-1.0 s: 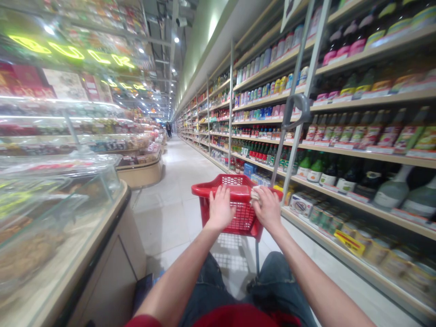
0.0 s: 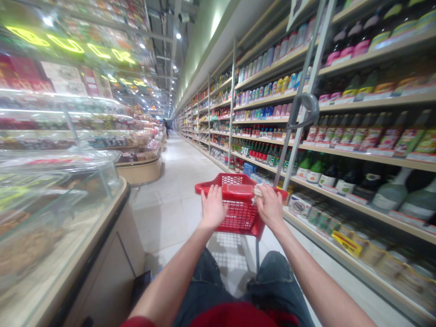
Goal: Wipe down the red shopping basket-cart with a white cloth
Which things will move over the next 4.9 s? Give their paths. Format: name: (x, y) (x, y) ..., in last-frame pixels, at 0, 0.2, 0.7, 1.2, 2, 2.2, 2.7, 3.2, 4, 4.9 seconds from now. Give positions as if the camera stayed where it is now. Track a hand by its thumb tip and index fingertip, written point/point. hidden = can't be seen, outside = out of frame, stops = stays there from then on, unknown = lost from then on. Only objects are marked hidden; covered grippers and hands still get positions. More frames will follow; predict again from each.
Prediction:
white cloth: (258, 192) (240, 192) (241, 191) (244, 191) (258, 189) (235, 192) (233, 194) (237, 196) (267, 192) (254, 196)
left hand: (225, 203)/(222, 188) (227, 203)/(224, 188) (227, 198)/(223, 188) (225, 198)/(221, 189) (227, 200)/(224, 191) (231, 201)/(229, 193) (230, 206)/(232, 193) (235, 207)/(237, 195) (259, 211)/(246, 201) (250, 212)/(242, 197)
right hand: (260, 196)/(256, 186) (243, 200)/(238, 188) (244, 198)/(239, 187) (246, 198)/(242, 187) (258, 194)/(255, 184) (239, 197)/(233, 188) (238, 200)/(232, 190) (242, 200)/(236, 191) (270, 198)/(265, 187) unknown

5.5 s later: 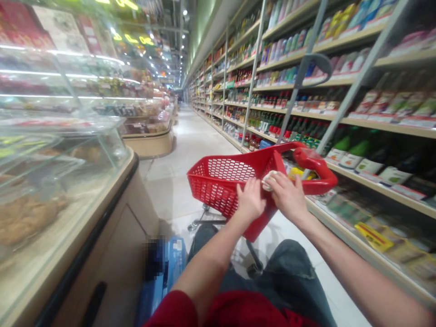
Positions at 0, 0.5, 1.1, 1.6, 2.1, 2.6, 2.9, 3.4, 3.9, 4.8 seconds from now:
white cloth: (270, 181) (274, 191) (270, 214) (271, 210) (271, 202) (262, 193) (255, 202) (241, 204) (226, 198) (209, 200)
left hand: (264, 199)/(259, 181) (253, 200)/(254, 180) (255, 206)/(254, 186) (259, 220)/(261, 201) (254, 217)/(257, 198) (246, 214)/(248, 195) (241, 216)/(242, 197) (231, 215)/(231, 196) (219, 215)/(217, 197) (211, 201)/(210, 201)
right hand: (276, 189)/(266, 180) (281, 202)/(270, 197) (277, 220)/(267, 213) (279, 219)/(268, 211) (277, 210)/(268, 203) (268, 199)/(259, 192) (261, 207)/(251, 201) (245, 209)/(237, 204) (229, 206)/(221, 201) (210, 205)/(210, 195)

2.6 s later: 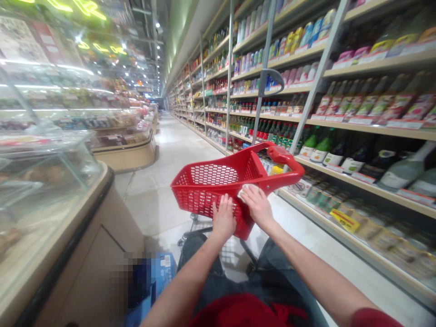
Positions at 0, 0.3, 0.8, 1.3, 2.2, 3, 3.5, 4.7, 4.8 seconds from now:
white cloth: (243, 194) (238, 204) (226, 208) (211, 204) (193, 208) (187, 216) (170, 189) (191, 191) (195, 187)
left hand: (231, 217)/(231, 198) (227, 220)/(226, 201) (217, 220)/(215, 201) (206, 222)/(202, 204) (196, 209)/(195, 209) (191, 218)/(190, 214) (169, 207)/(169, 201) (185, 215)/(185, 199) (188, 213)/(188, 197)
right hand: (249, 200)/(240, 194) (244, 209)/(235, 203) (230, 212)/(223, 208) (214, 211)/(206, 208) (195, 213)/(195, 203) (197, 222)/(187, 216) (174, 196)/(168, 191) (195, 199)/(188, 193) (199, 195)/(192, 189)

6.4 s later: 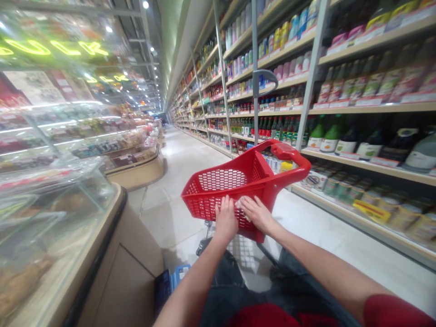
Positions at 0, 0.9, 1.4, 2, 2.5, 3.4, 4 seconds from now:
white cloth: (240, 205) (274, 182) (278, 182) (249, 194) (231, 205) (209, 199) (221, 200)
left hand: (232, 217)/(231, 199) (253, 214)/(253, 194) (252, 216)/(251, 196) (238, 218)/(236, 201) (226, 220)/(224, 204) (206, 218)/(204, 203) (227, 203)/(231, 201)
right hand: (247, 210)/(238, 205) (281, 191)/(273, 181) (286, 194)/(276, 184) (255, 203)/(246, 195) (238, 213)/(228, 206) (212, 206)/(206, 199) (228, 210)/(219, 196)

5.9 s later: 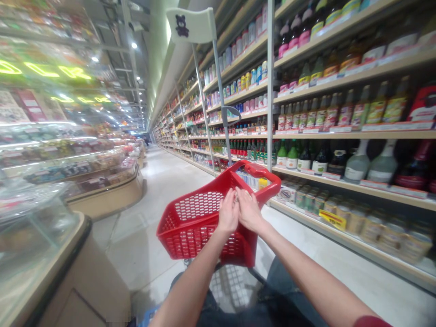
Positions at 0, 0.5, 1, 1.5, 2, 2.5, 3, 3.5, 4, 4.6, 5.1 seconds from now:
white cloth: (236, 200) (240, 210) (244, 207) (232, 214) (210, 220) (181, 231) (169, 233) (176, 231) (195, 226) (209, 221) (212, 222)
left hand: (235, 203)/(236, 192) (240, 209)/(241, 202) (243, 212)/(244, 202) (230, 218)/(233, 209) (208, 227)/(212, 217) (179, 234)/(181, 223) (166, 237)/(168, 227) (175, 233)/(175, 224) (194, 229)/(196, 219) (208, 225)/(209, 215) (212, 228)/(209, 211)
right hand: (238, 205)/(236, 189) (265, 209)/(256, 208) (257, 206)/(249, 197) (247, 216)/(240, 205) (243, 217)/(239, 206) (242, 218)/(237, 206) (242, 218)/(238, 206) (242, 219)/(238, 207) (242, 220)/(238, 207) (242, 220)/(237, 207) (214, 228)/(210, 216)

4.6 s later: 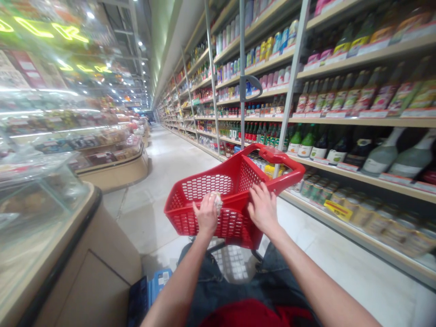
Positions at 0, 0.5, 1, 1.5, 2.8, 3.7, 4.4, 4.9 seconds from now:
red shopping basket-cart: (225, 200) (226, 200) (228, 200) (225, 200) (226, 197) (229, 195) (230, 193) (234, 191)
white cloth: (217, 201) (220, 201) (238, 193) (265, 180) (269, 179) (258, 183) (260, 179) (253, 182)
left hand: (216, 204)/(217, 194) (220, 207)/(218, 191) (223, 213)/(214, 196) (222, 210)/(215, 195) (224, 209)/(217, 195) (224, 212)/(219, 196) (221, 214)/(216, 198) (215, 215)/(209, 200)
right hand: (253, 202)/(248, 189) (223, 207)/(219, 196) (241, 198)/(234, 193) (266, 187)/(259, 182) (274, 187)/(266, 178) (264, 189)/(255, 183) (264, 184)/(256, 178) (257, 190)/(248, 183)

